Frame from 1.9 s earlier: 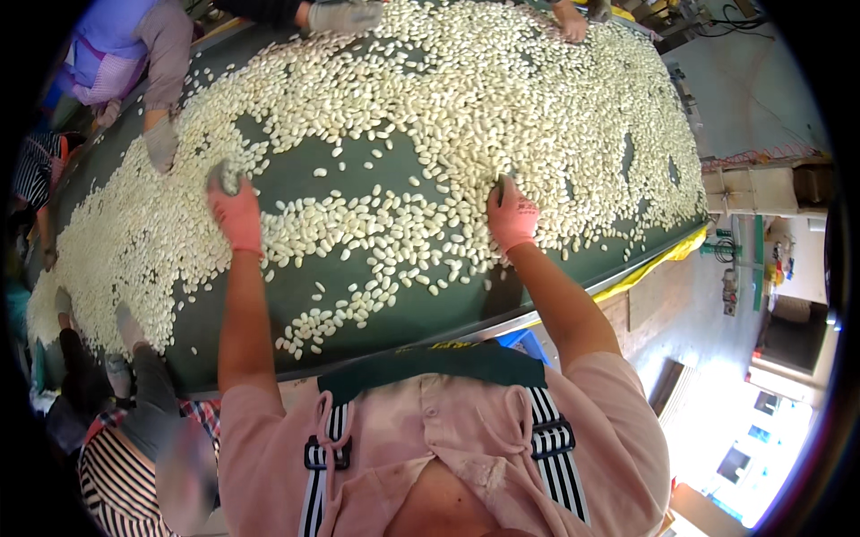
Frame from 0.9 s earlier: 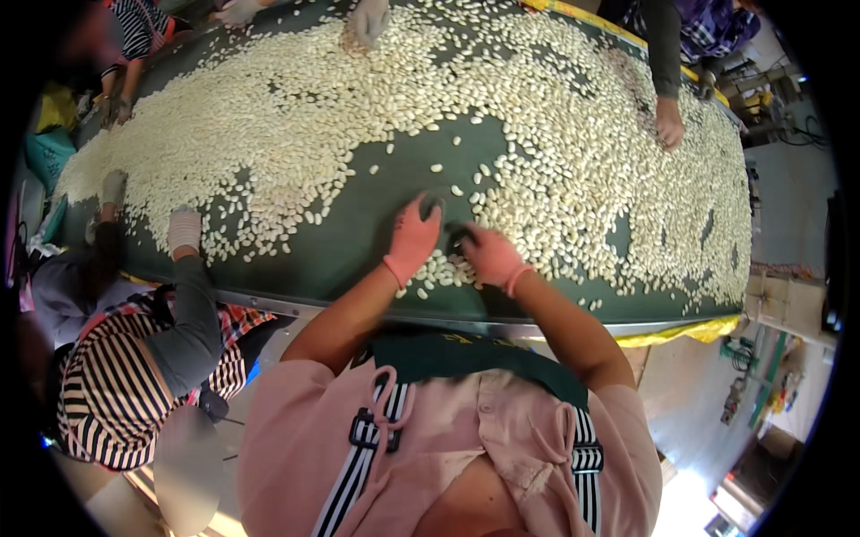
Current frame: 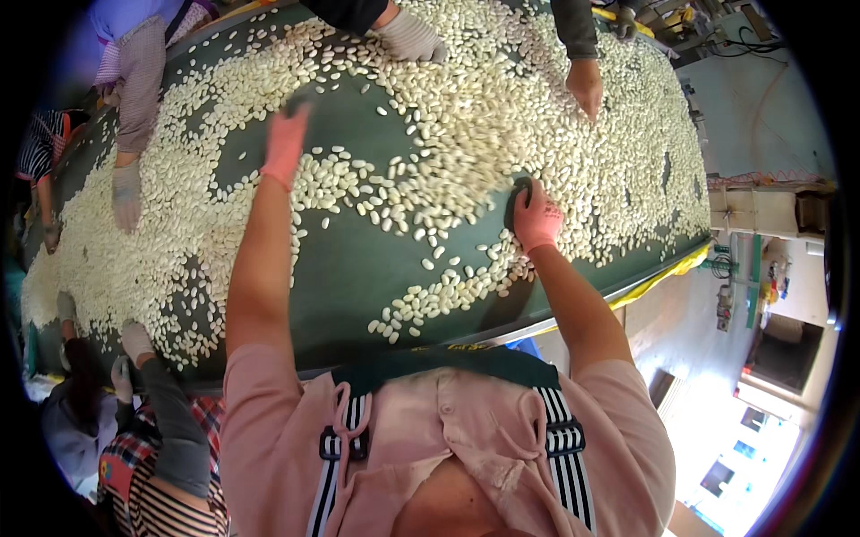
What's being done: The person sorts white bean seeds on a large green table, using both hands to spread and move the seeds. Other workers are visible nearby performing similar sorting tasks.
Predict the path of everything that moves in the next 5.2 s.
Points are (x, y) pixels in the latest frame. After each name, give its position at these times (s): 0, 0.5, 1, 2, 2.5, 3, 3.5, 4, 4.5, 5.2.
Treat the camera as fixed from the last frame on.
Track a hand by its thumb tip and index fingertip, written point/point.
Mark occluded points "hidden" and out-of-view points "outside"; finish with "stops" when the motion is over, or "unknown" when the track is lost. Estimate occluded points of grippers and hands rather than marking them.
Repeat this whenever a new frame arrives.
spread of white bean seeds: (437, 134) (378, 175) (379, 179) (369, 178) (342, 178) (221, 202) (204, 246) (135, 280) (138, 233) (190, 172)
left hand: (310, 109)/(306, 103) (318, 194)/(296, 172) (275, 248)/(267, 234) (206, 283)/(203, 272) (239, 281)/(224, 266) (165, 210)/(157, 204) (174, 236)/(160, 231) (141, 303)/(124, 301) (117, 258)/(109, 249) (125, 188)/(108, 187)
right hand: (525, 190)/(528, 181) (532, 187)/(539, 181) (460, 135)/(464, 135) (510, 182)/(514, 182) (439, 207)/(453, 201) (377, 222)/(370, 233) (332, 240)/(327, 230) (274, 291)/(269, 279) (295, 306)/(292, 285) (305, 336)/(310, 321)

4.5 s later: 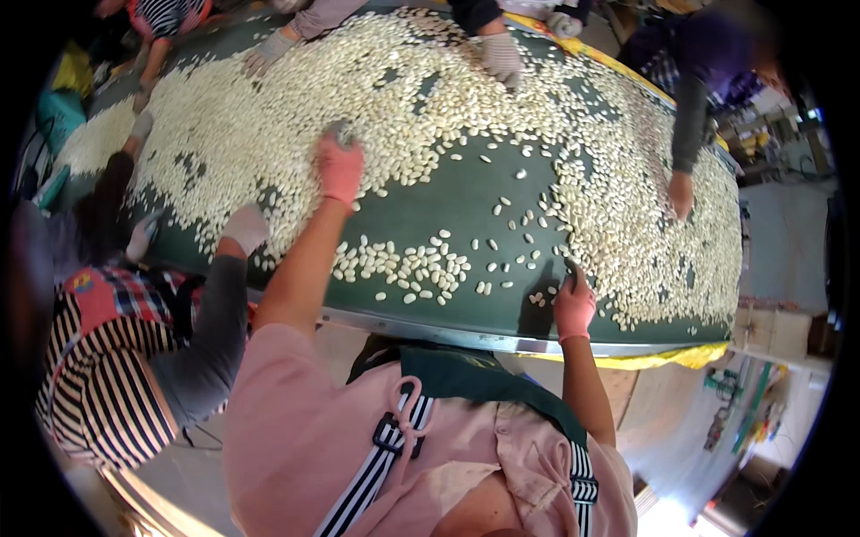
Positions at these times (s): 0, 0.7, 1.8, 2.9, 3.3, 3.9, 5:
spread of white bean seeds: (410, 134) (496, 121) (523, 169) (391, 181) (328, 144) (320, 101) (367, 145)
left hand: (356, 140)/(344, 126) (394, 85)/(367, 69) (449, 257)/(469, 223) (275, 247)/(254, 234) (378, 196)/(370, 167) (336, 130)/(336, 124) (279, 103)/(278, 104)
right hand: (571, 278)/(570, 262) (567, 306)/(570, 295) (549, 287)/(553, 283) (590, 220)/(585, 224) (388, 242)/(387, 234) (473, 198)/(475, 185) (451, 149)/(442, 153)

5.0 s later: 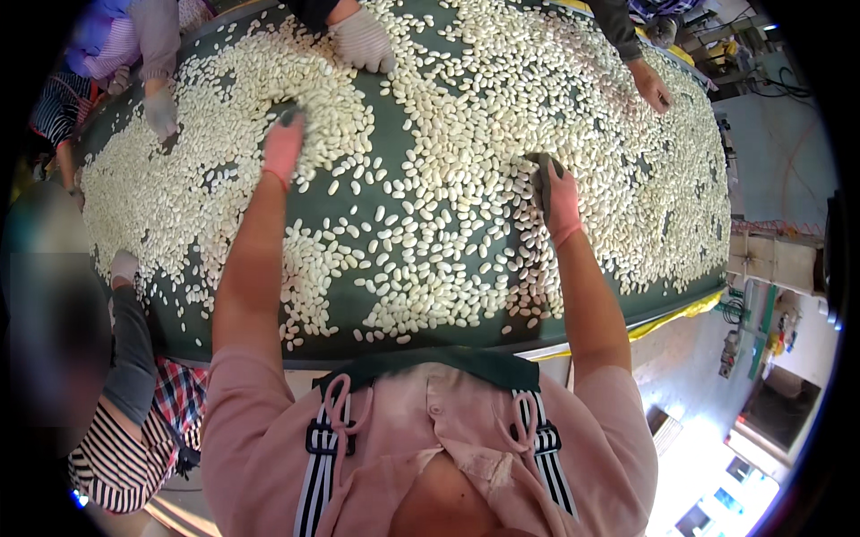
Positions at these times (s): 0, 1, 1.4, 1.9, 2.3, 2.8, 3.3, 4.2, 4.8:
spread of white bean seeds: (430, 154) (290, 253) (229, 232) (224, 175) (275, 132) (316, 153) (291, 161) (226, 200) (150, 233)
left hand: (298, 119)/(292, 120) (350, 288)/(347, 253) (245, 274)/(215, 267) (214, 201)/(190, 197) (174, 148)/(161, 144) (202, 131)/(208, 122) (199, 215)/(193, 197) (213, 214)/(197, 198) (142, 263)/(126, 261)
right hand: (542, 157)/(527, 160) (403, 248)/(394, 273) (358, 289)/(358, 287) (384, 216)/(385, 194) (383, 216)/(386, 196) (389, 212)/(390, 196) (414, 129)/(428, 122) (400, 161)/(414, 154) (286, 216)/(292, 200)

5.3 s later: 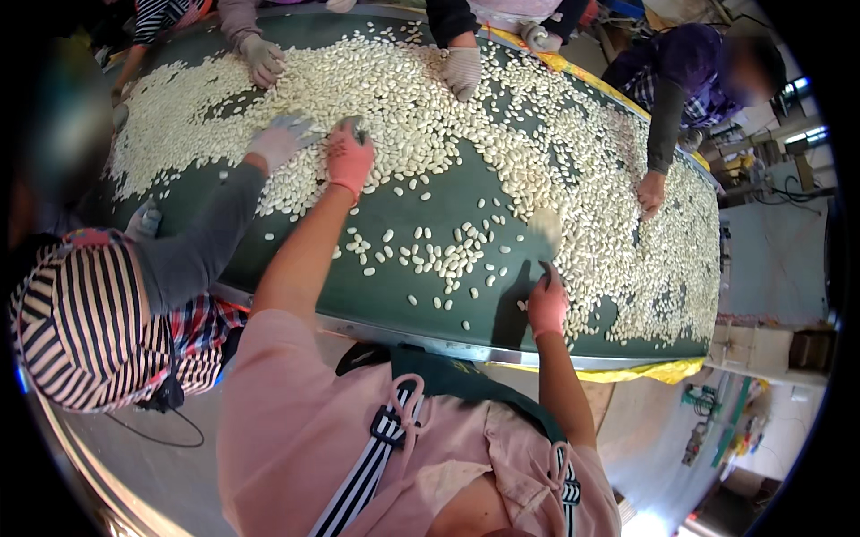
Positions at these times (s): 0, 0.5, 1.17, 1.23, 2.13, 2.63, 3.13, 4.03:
spread of white bean seeds: (423, 134) (433, 98) (488, 158) (492, 163) (436, 139) (310, 158) (226, 124) (330, 130)
left hand: (369, 135)/(361, 117) (439, 133)/(436, 127) (480, 103)/(438, 86) (500, 116)/(466, 89) (393, 220)/(396, 197) (299, 173)/(279, 154) (248, 191)/(232, 175) (301, 109)/(306, 100)
right hand: (545, 278)/(544, 263) (551, 321)/(553, 311) (527, 321)/(533, 312) (524, 321)/(529, 312) (538, 228)/(545, 229) (495, 232)/(488, 243) (423, 203)/(428, 196) (400, 242)/(413, 220)

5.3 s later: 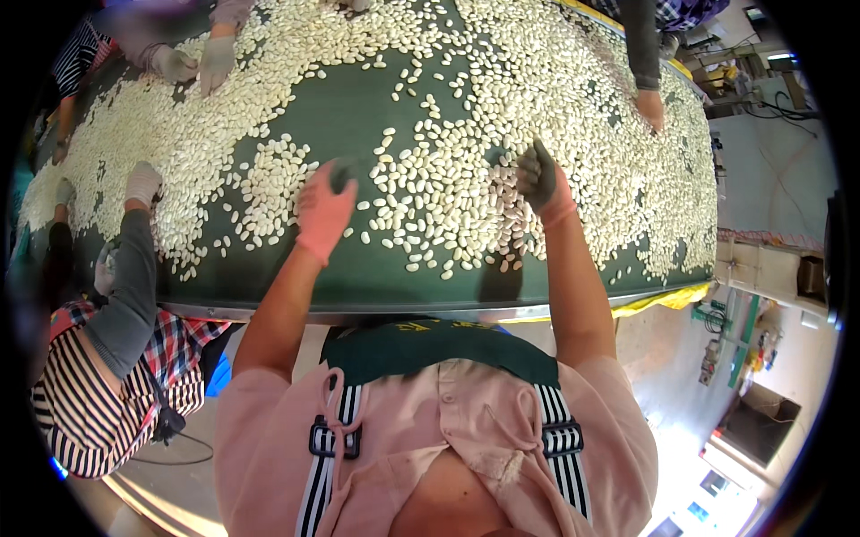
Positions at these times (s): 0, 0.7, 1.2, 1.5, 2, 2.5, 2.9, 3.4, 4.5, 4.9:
handful of discolored beans: (528, 175) hidden hidden hidden (480, 187) (449, 185) (422, 185) (387, 184) (398, 151) (380, 151)
left hand: (350, 180)/(343, 168) (431, 163)/(439, 147) (376, 164)/(382, 168) (308, 168)/(308, 161) (425, 185)/(435, 175) (333, 185)/(343, 185) (289, 222)/(296, 221) (282, 157)/(280, 144) (225, 128)/(231, 125) (193, 114)/(196, 104)
right hand: (536, 141)/(539, 161) (502, 143)/(505, 143) (502, 144)/(506, 149) (492, 155)/(505, 153) (502, 153)/(492, 165) (439, 153)/(442, 162) (434, 142)/(449, 139) (406, 151)/(393, 167) (419, 118)/(405, 124) (392, 84)/(410, 85)

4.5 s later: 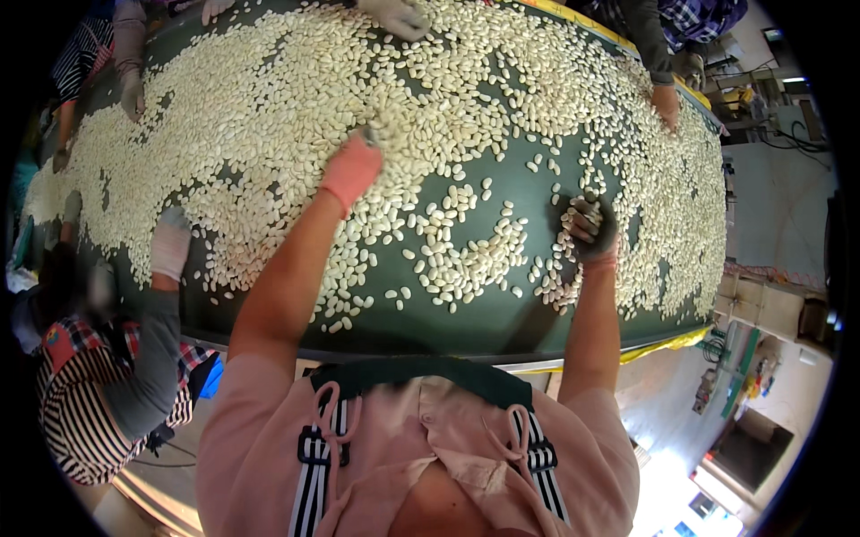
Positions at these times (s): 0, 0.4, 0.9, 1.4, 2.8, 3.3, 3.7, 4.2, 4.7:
spread of white bean seeds: (410, 134) (410, 134) (410, 134) (318, 161) (302, 207) (310, 192) (285, 236) (257, 231) (257, 231)
handful of discolored beans: (582, 219) (573, 218) (560, 216) hidden hidden (399, 423) (410, 476) hidden hidden
left hand: (376, 146)/(373, 142) (331, 117)/(328, 104) (357, 143)/(368, 126) (339, 225)/(352, 209) (317, 288)/(335, 257) (284, 182)/(274, 139) (236, 225)/(239, 202) (154, 269)/(154, 254) (153, 284)/(151, 272)
right hand: (601, 193)/(595, 198) (563, 145)/(571, 147) (579, 191)/(570, 191) (338, 316)/(338, 307) (315, 282)/(304, 288) (420, 412)/(408, 417) (435, 475)/(431, 468) (465, 312)/(473, 309) (431, 304)/(439, 296)

